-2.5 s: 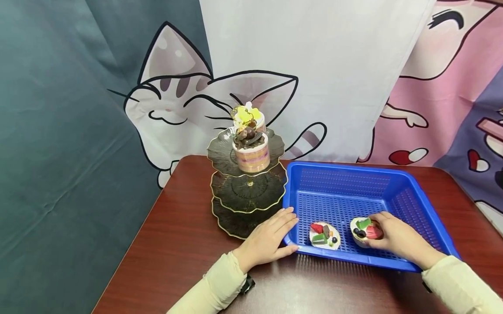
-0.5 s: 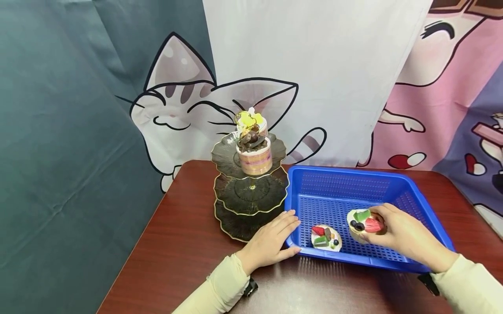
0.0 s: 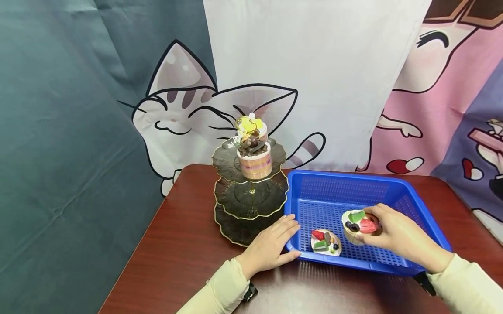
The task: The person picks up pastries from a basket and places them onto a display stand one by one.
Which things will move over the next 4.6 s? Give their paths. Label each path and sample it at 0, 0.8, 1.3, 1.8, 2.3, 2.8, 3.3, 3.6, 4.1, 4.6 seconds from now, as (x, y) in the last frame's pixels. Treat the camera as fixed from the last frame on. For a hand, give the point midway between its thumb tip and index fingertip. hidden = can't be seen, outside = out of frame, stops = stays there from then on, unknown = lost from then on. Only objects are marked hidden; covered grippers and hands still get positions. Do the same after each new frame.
cupcake with strawberry, leaf and dark berries: (360, 225) (341, 214) (323, 204) (315, 199) (301, 197) (284, 195) (270, 195) (261, 195) (253, 196) (247, 197)
right hand: (360, 229) (340, 217) (323, 206) (316, 200) (301, 197) (284, 196) (270, 195) (259, 194) (251, 197) (247, 199)

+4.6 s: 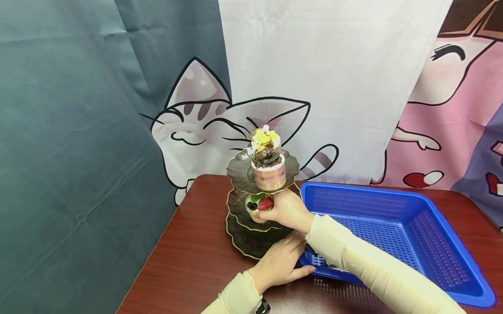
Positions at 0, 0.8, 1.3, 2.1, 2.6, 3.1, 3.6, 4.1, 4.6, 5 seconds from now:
right hand: (260, 209) (259, 207) (260, 206) (277, 207) (299, 213) (321, 231) (344, 242) (348, 247) (347, 247) (344, 250)

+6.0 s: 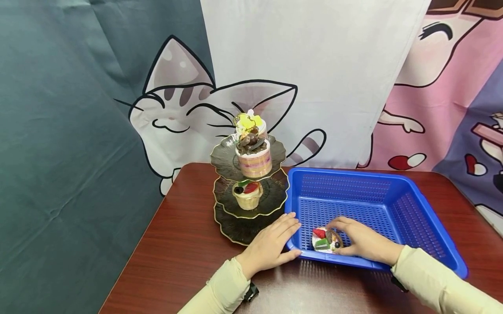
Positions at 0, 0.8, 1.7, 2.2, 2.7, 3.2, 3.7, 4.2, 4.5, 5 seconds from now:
cupcake with white cream, fruit and chocolate: (327, 241) (327, 240) (327, 239) (328, 237) (331, 231) (333, 229) (333, 230) (331, 224) (327, 217) (320, 206)
right hand: (328, 242) (329, 241) (329, 240) (330, 239) (333, 232) (334, 232) (334, 233) (333, 226) (329, 219) (321, 206)

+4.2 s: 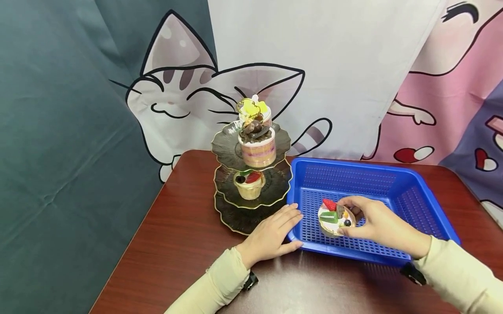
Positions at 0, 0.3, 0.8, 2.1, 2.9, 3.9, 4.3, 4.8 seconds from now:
cupcake with white cream, fruit and chocolate: (336, 219) (332, 211) (325, 200) (289, 173) (278, 173) stops
right hand: (337, 221) (334, 213) (326, 200) (291, 171) (280, 172) stops

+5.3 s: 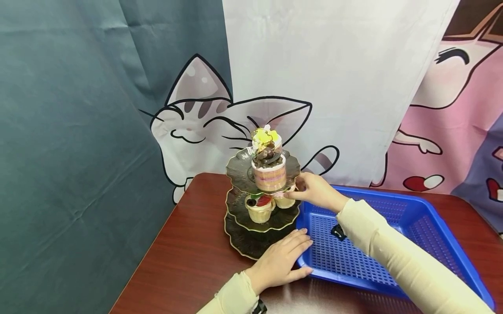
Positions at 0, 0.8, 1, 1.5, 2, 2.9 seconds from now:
right hand: (291, 194) (296, 188) (302, 188) (318, 197) (331, 216) unknown

